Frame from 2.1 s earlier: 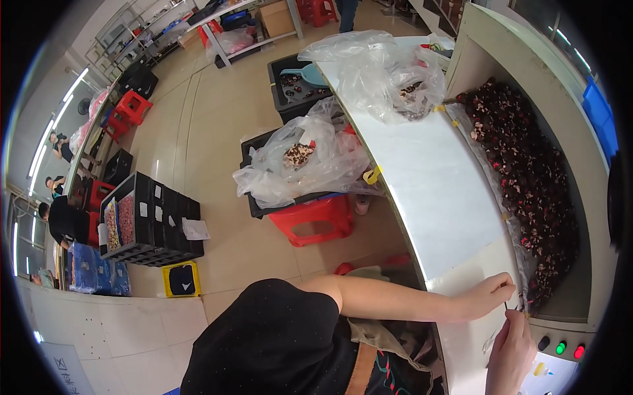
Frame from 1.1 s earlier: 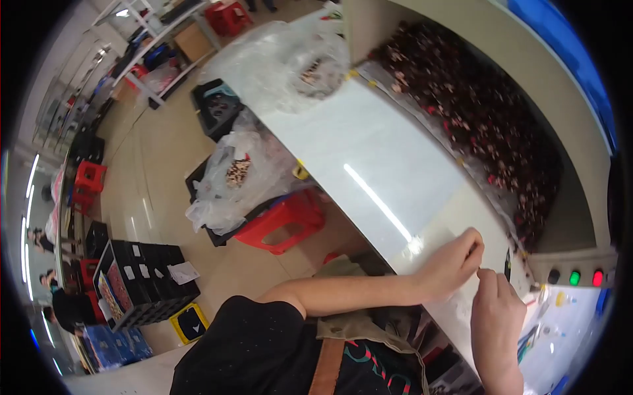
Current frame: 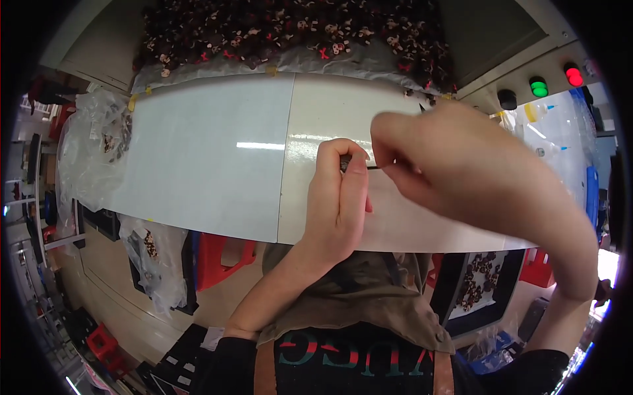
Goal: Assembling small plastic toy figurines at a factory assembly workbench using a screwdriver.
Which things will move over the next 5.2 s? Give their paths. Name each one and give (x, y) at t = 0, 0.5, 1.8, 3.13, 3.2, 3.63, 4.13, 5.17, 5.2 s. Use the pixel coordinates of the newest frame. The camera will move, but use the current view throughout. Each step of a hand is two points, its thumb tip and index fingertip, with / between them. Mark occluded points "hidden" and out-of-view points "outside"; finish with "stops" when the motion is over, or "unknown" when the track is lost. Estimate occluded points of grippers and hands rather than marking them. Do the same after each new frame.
blue-handled screwdriver: (376, 168) (406, 168) hidden (408, 153) (417, 157) (428, 191) (437, 229) (411, 211) (412, 210)
small brown doll figurine: (344, 165) (359, 170) (339, 169) (370, 180) (375, 181) (367, 191) (371, 189) (379, 199) (379, 197)
left hand: (359, 160)/(363, 157) (373, 170)/(371, 151) (336, 143)/(353, 136) (369, 162)/(397, 143) (375, 164)/(404, 146) (365, 162)/(385, 151) (365, 160)/(379, 152) (372, 172)/(384, 167) (372, 172)/(384, 167)
right hand: (407, 156)/(413, 148) (437, 168)/(437, 157) (402, 125)/(409, 118) (429, 144)/(432, 134) (437, 149)/(440, 139) (462, 221)/(456, 192) (435, 254)/(426, 216) (424, 265)/(423, 227) (425, 264)/(423, 225)

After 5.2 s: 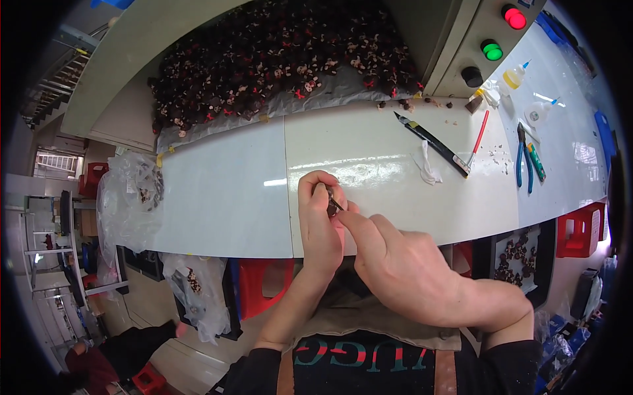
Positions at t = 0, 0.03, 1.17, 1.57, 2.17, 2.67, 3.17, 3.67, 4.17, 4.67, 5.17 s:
blue-handled screwdriver: (339, 206) (340, 206) (295, 232) (312, 215) (335, 192) (341, 186) (371, 161) (390, 153) stops
small brown doll figurine: (331, 202) (332, 202) hidden hidden (275, 213) (286, 208) (290, 204) (351, 203) (379, 196) (381, 199) (384, 191)
left hand: (320, 184)/(330, 178) (322, 184)/(331, 179) (243, 257)/(252, 250) (260, 281)/(271, 282) (276, 212)/(284, 207) (293, 206)/(294, 199) (269, 179)/(308, 183) (320, 171)/(363, 168) (348, 180)/(381, 166) (357, 177)/(379, 166) (357, 180)/(378, 172)
right hand: (374, 247)/(355, 216) (375, 246)/(356, 215) (255, 300)/(249, 302) unknown

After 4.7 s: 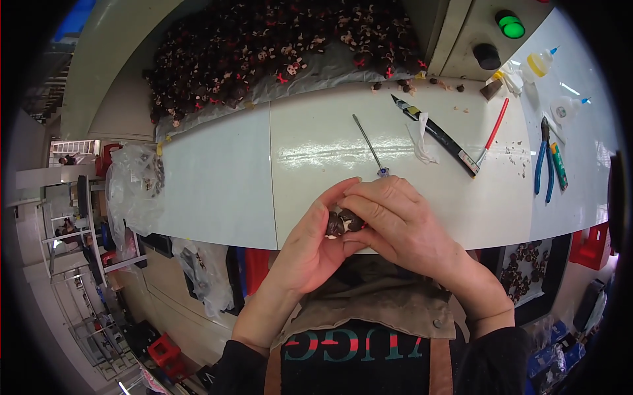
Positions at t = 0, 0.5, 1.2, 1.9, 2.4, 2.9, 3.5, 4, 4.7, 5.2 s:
small brown doll figurine: (343, 222) (345, 215) (344, 226) (338, 223) (334, 223) (340, 241) (360, 240) (361, 251) hidden hidden
left hand: (314, 198)/(351, 179) (311, 202)/(346, 188) (327, 220)/(347, 196) (325, 221)/(344, 184) (342, 240)/(333, 193) (339, 254)/(346, 206) (343, 240)/(371, 209) (329, 251)/(373, 219) outside/(334, 359) outside
right hand: (354, 236)/(348, 199) (359, 227)/(352, 191) (364, 235)/(349, 200) (364, 228)/(346, 199) (360, 227)/(342, 203) (355, 243)/(338, 214) (370, 249)/(359, 213) (367, 261)/(358, 226) (332, 301)/(322, 286) (299, 338)/(297, 332)

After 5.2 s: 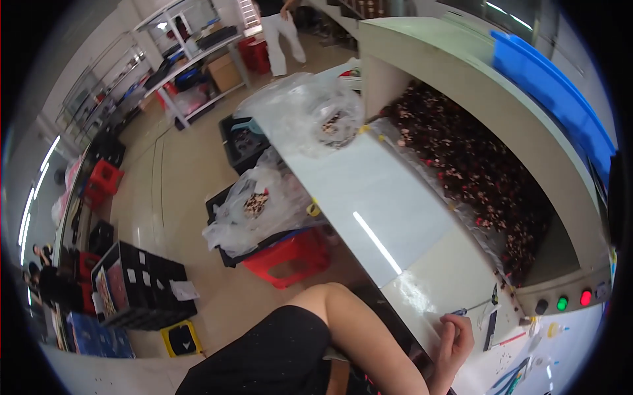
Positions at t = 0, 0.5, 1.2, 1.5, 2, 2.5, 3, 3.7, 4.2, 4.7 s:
right hand: (451, 321)/(448, 319) (449, 317)/(446, 315) (443, 314)/(440, 312) (442, 316)/(437, 315) (440, 318)/(436, 318) (431, 317)/(428, 315) (449, 288)/(445, 284) (515, 218)/(521, 206) (497, 215)/(502, 211) (449, 311)/(466, 295)

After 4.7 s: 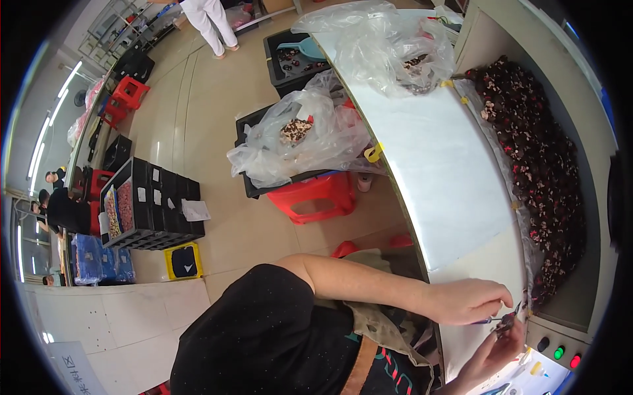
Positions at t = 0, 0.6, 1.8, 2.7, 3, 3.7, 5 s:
small brown doll figurine: (505, 325) (502, 336) (518, 310) (522, 318) (521, 321) (518, 320) (512, 321)
left hand: (496, 313)/(500, 308) (504, 335)/(512, 323) (522, 304)/(524, 300) (524, 309)/(525, 306) (524, 315)/(526, 310) (525, 312)/(523, 307) (526, 308)/(522, 307)
right hand: (497, 332)/(517, 322) (489, 340)/(503, 338) (507, 321)/(521, 320) (514, 328)/(525, 329) (511, 330)/(524, 329) (515, 331)/(524, 324) (504, 328)/(518, 321)

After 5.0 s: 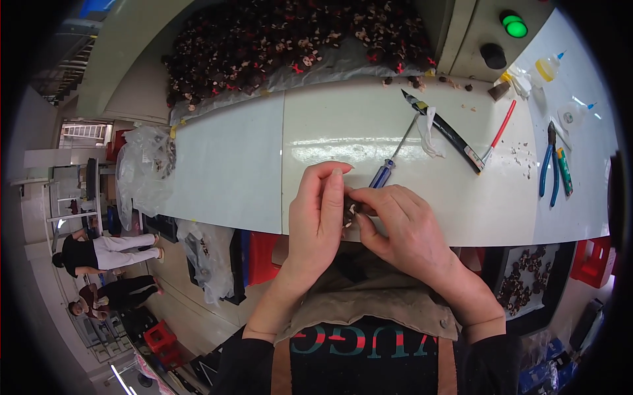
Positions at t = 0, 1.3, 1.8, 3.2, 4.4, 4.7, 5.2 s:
small brown doll figurine: (349, 210) (341, 203) (340, 207) (344, 211) (358, 179) (324, 205) (317, 207)
clear glue bottle with blue tip: (572, 116) (572, 116) (572, 116) (572, 116) (572, 116) (554, 104) (531, 188)
left hand: (334, 176)/(344, 171) (315, 182)/(339, 166) (330, 209)/(343, 164) (337, 214)/(350, 174) (355, 180)/(358, 142) (321, 206)/(328, 166) (301, 208)/(320, 176)
right hand: (368, 216)/(360, 195) (360, 229)/(361, 186) (351, 227)/(353, 190) (367, 217)/(357, 196) (582, 171)/(596, 160) (549, 99)/(556, 103) (498, 195)/(514, 165)

